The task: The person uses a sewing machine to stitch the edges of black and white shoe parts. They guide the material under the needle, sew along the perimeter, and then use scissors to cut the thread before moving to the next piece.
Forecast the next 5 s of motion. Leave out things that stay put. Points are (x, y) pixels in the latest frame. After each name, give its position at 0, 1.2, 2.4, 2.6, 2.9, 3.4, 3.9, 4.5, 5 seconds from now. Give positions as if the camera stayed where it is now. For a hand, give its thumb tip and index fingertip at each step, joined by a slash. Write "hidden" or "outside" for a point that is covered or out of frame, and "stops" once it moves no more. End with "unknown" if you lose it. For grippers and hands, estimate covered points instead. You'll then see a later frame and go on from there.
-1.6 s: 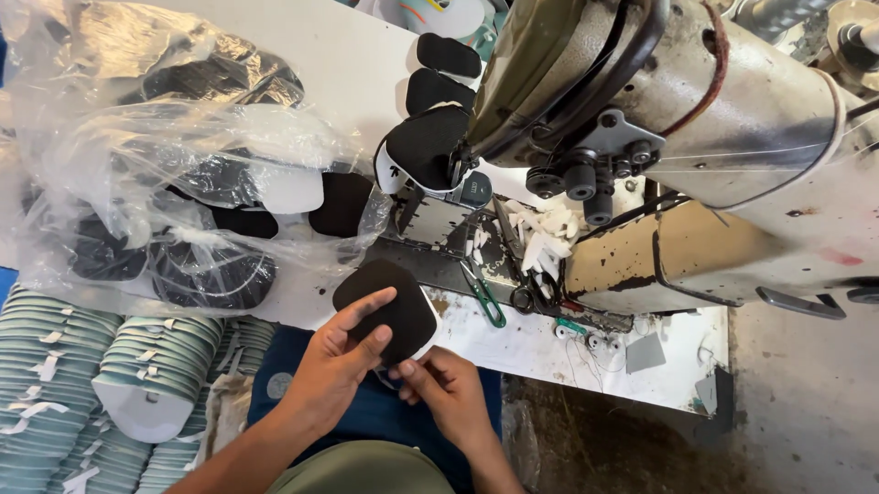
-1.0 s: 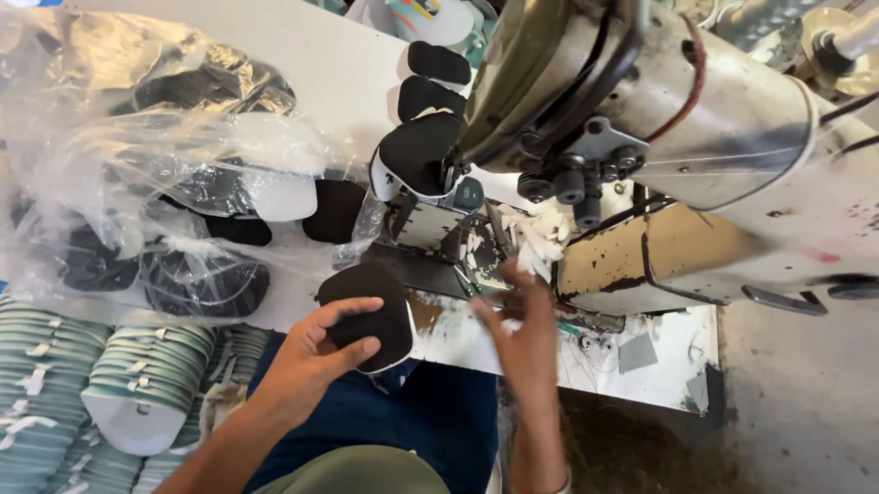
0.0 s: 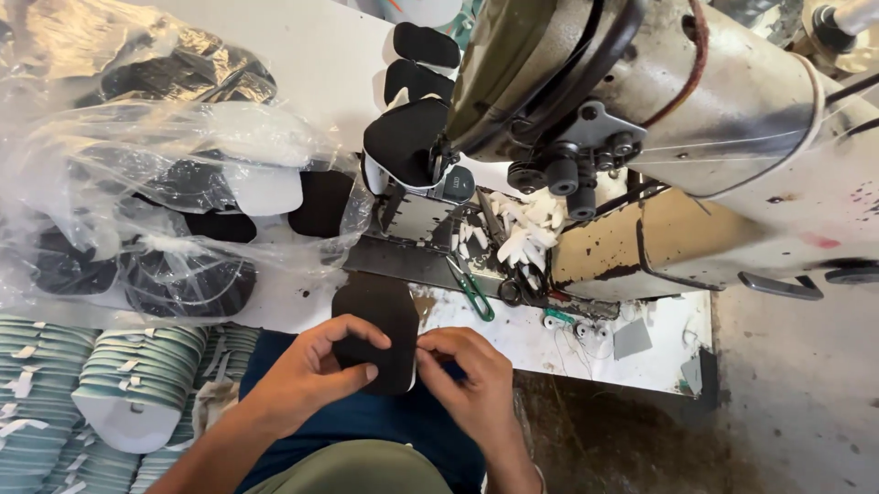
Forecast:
black and white shoe tongue: (376, 336) (398, 299) (398, 173) (399, 167) (395, 158) (383, 178) (395, 196) (411, 143) (404, 151)
left hand: (372, 376)/(380, 348) (410, 342)/(422, 282) (401, 207)/(423, 144) (407, 194)/(431, 143) (413, 199)/(413, 144) (378, 196)/(368, 164) (411, 244)/(406, 215) (417, 173)/(422, 149) (286, 210)/(237, 185)
right hand: (423, 357)/(427, 337) (441, 290)/(427, 282) (425, 222)/(450, 230) (432, 210)/(459, 227) (439, 205)/(460, 226) (438, 210)/(466, 231) (440, 215)/(463, 234) (690, 279)/(723, 291) (645, 290)/(674, 298)

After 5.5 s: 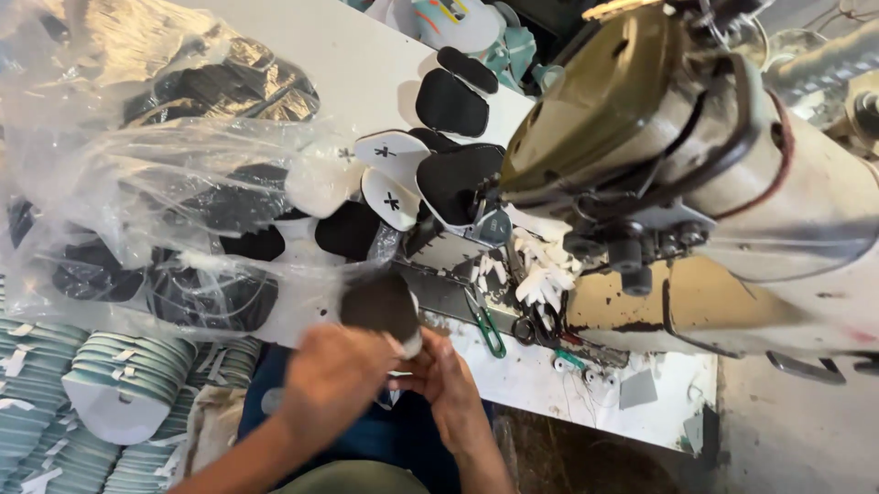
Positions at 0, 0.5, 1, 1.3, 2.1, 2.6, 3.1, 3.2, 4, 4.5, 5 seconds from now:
black and white shoe tongue: (380, 314) (397, 359) (394, 354) (401, 353) (399, 358) (401, 361) (434, 336) (439, 306) (436, 219) (448, 179) (417, 197)
left hand: (375, 350)/(381, 336) (383, 364)/(397, 335) (370, 379)/(393, 326) (379, 382)/(397, 325) (385, 401)/(400, 363) (408, 402)/(409, 369) (439, 393)/(458, 334) (448, 367)/(468, 304) (426, 275)/(459, 208) (435, 228)/(469, 174) (444, 256)/(439, 204)
right hand: (437, 341)/(406, 327) (419, 392)/(415, 363) (425, 396)/(427, 412) (435, 392)/(435, 406) (414, 430)/(424, 417) (431, 420)/(451, 407) (470, 350)/(472, 328) (477, 313)/(474, 300) (452, 280)/(479, 283) (465, 247)/(488, 261) (470, 249)/(497, 259)

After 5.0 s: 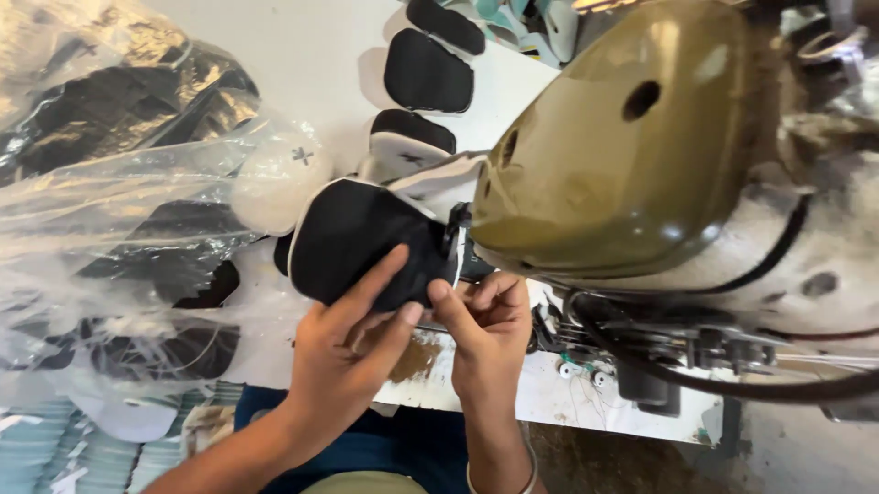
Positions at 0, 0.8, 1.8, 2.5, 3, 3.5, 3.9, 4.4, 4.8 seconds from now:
black and white shoe tongue: (368, 247) (408, 268) (439, 207) (417, 207) stops
black and white shoe tongue: hidden hidden hidden (253, 255) (318, 435) (347, 399) (369, 422) (396, 339) (387, 277)
left hand: (413, 312)/(403, 243) (430, 333)/(430, 302) (422, 240)/(444, 203) (298, 275)/(255, 231) (278, 454)/(264, 377) (342, 464)/(357, 417) outside/(395, 446) (421, 409)/(423, 329) (391, 338)/(418, 255)
right hand: (450, 288)/(486, 296) (459, 291)/(490, 307) (755, 380)/(790, 395) (393, 408)/(403, 387) (367, 466)/(403, 390) (404, 460)/(410, 420) (413, 470)/(417, 425) (448, 315)/(462, 315) (439, 310)/(472, 319)

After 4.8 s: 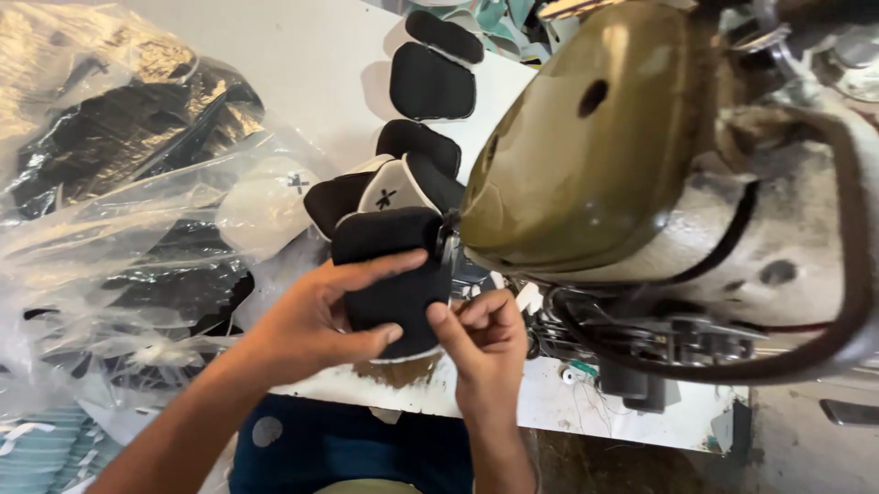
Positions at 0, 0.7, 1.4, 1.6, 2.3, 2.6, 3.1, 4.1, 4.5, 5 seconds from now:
black and white shoe tongue: (391, 281) (400, 212) (373, 246) (378, 284) (392, 219) (417, 199) (415, 187) stops
black and white shoe tongue: hidden hidden hidden hidden hidden hidden hidden (358, 438) (360, 425) (354, 421)
left hand: (394, 338)/(419, 259) (403, 274)/(438, 191) (362, 288)/(355, 248) (393, 343)/(388, 306) (420, 289)/(412, 228) (409, 251)/(428, 211) (247, 281)/(253, 240) (345, 485)/(370, 432) (344, 479)/(365, 405) (344, 470)/(360, 406)
right hand: (441, 312)/(473, 320) (449, 275)/(474, 299) (455, 278)/(481, 304) (449, 292)/(480, 310) (687, 362)/(777, 444) (737, 373)/(772, 396) (576, 374)/(601, 378) (405, 455)/(406, 419) (389, 488)/(423, 450) (396, 476)/(413, 469)

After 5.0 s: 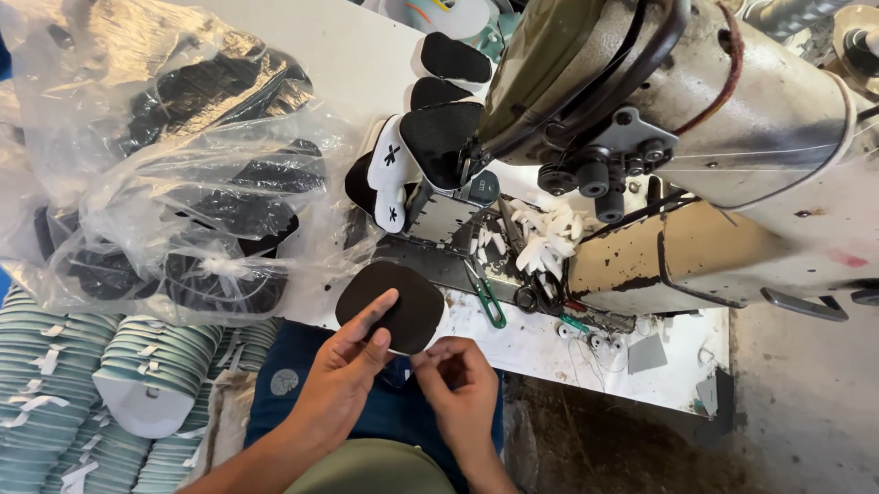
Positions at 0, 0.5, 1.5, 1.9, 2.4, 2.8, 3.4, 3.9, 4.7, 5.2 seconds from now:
black and white shoe tongue: (390, 307) (353, 298) (417, 294) (420, 242) (415, 207) (411, 194) (418, 163) (402, 174) (413, 190) (428, 152)
left hand: (383, 337)/(394, 300) (360, 327)/(370, 301) (428, 317)/(441, 285) (446, 263)/(437, 200) (428, 226)/(438, 167) (430, 213)/(441, 164) (426, 173)/(444, 135) (397, 180)/(386, 145) (425, 224)/(422, 188) (424, 171)/(437, 144)
right hand: (421, 357)/(435, 352) (515, 327)/(514, 350) (460, 295)/(457, 279) (457, 211)/(484, 226) (458, 212)/(486, 217) (456, 216)/(487, 223) (457, 192)/(482, 215) (453, 198)/(480, 221) (457, 200)/(482, 219) (690, 263)/(725, 281)

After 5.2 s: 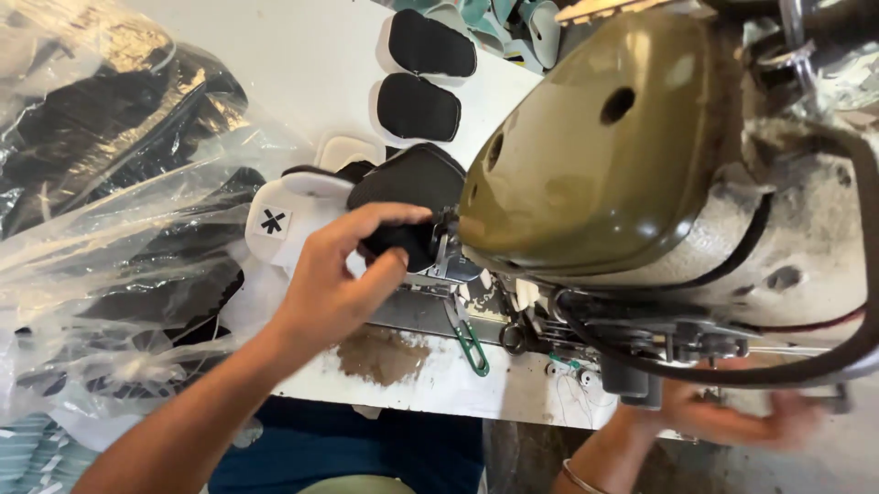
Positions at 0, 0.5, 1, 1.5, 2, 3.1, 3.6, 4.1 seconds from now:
black and white shoe tongue: hidden (144, 306) (338, 383) (369, 412) (374, 436) (390, 260) (401, 224) (361, 242)
left hand: (402, 253)/(419, 213) (226, 326)/(219, 299) (348, 457)/(349, 437) (337, 438)/(355, 386) outside/(409, 443) (390, 329)/(418, 236) (389, 290)/(433, 203) (390, 307)/(382, 252)
right hand: (740, 359)/(782, 386) (633, 375)/(652, 389) (377, 405)/(364, 371) (414, 440)/(397, 427) (414, 468)/(419, 433) (430, 308)/(468, 308) (435, 283)/(471, 305) (434, 286)/(472, 299)

